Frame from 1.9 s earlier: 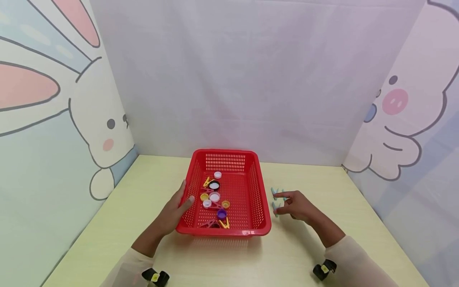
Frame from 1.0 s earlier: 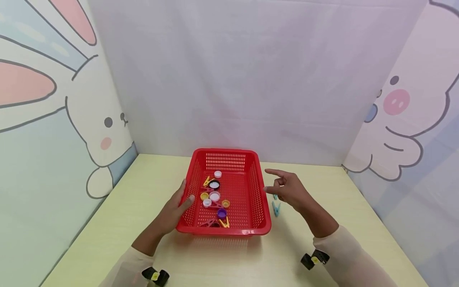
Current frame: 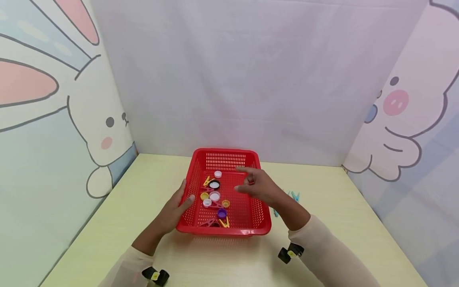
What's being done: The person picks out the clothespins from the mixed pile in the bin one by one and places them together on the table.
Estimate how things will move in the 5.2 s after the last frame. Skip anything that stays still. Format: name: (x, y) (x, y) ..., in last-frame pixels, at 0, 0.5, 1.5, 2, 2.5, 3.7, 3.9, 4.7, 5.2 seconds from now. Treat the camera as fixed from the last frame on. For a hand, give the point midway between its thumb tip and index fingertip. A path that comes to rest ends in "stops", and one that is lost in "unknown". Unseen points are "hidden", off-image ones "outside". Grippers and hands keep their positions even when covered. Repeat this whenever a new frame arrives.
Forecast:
yellow clothespin: (225, 223) (225, 223) (225, 223) (225, 223) (225, 223) (227, 224) (230, 224) (230, 218) (233, 210)
right hand: (235, 180) (225, 192) (225, 222) (225, 223) (228, 225) (230, 226) (231, 226) (234, 220) (236, 212)

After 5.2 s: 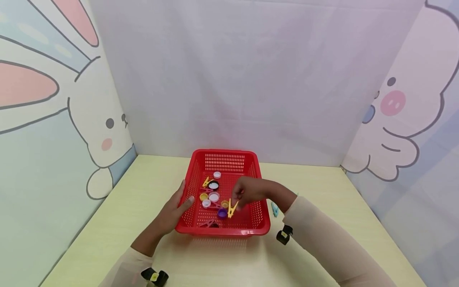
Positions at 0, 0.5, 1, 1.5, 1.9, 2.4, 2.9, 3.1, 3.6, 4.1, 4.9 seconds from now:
yellow clothespin: (232, 210) (237, 204) (252, 202) (270, 204) (279, 206) (287, 210) (289, 211) (289, 212) (285, 215) stops
right hand: (235, 212) (242, 207) (257, 206) (275, 208) (286, 211) (294, 215) (296, 216) (295, 216) (292, 216) stops

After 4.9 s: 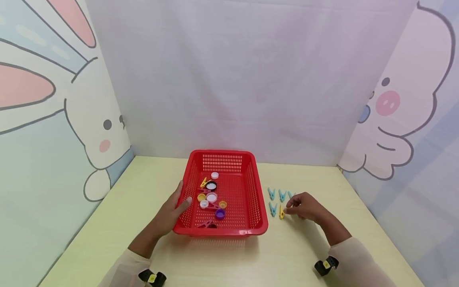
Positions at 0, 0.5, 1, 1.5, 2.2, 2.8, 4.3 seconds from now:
right hand: (288, 214) (287, 216) (285, 218) (285, 217) (285, 215) (288, 212) (259, 167)

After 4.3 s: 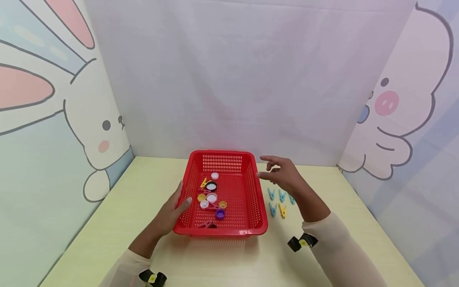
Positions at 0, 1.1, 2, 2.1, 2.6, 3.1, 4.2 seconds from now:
right hand: (259, 167) (221, 144) (204, 163) (201, 166) (201, 178) (199, 183) (203, 181)

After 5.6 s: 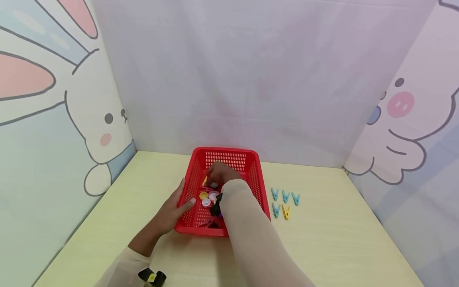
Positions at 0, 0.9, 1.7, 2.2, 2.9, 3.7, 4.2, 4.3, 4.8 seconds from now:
yellow clothespin: (205, 181) hidden (205, 175) (208, 171) (221, 175) (241, 172) (271, 186) (275, 188) (292, 199)
right hand: (202, 182) (202, 183) (202, 178) (205, 173) (219, 177) (237, 174) (268, 189) (273, 192) (292, 203)

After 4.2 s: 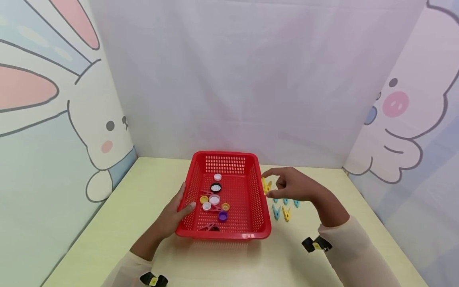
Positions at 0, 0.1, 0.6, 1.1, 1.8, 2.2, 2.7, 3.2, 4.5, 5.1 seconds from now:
yellow clothespin: (267, 187) (271, 189) (289, 200) (298, 209) (300, 213) (300, 214) stops
right hand: (265, 190) (270, 193) (289, 204) (297, 212) (300, 216) (298, 218) (298, 220) (298, 220) (298, 217) (294, 208)

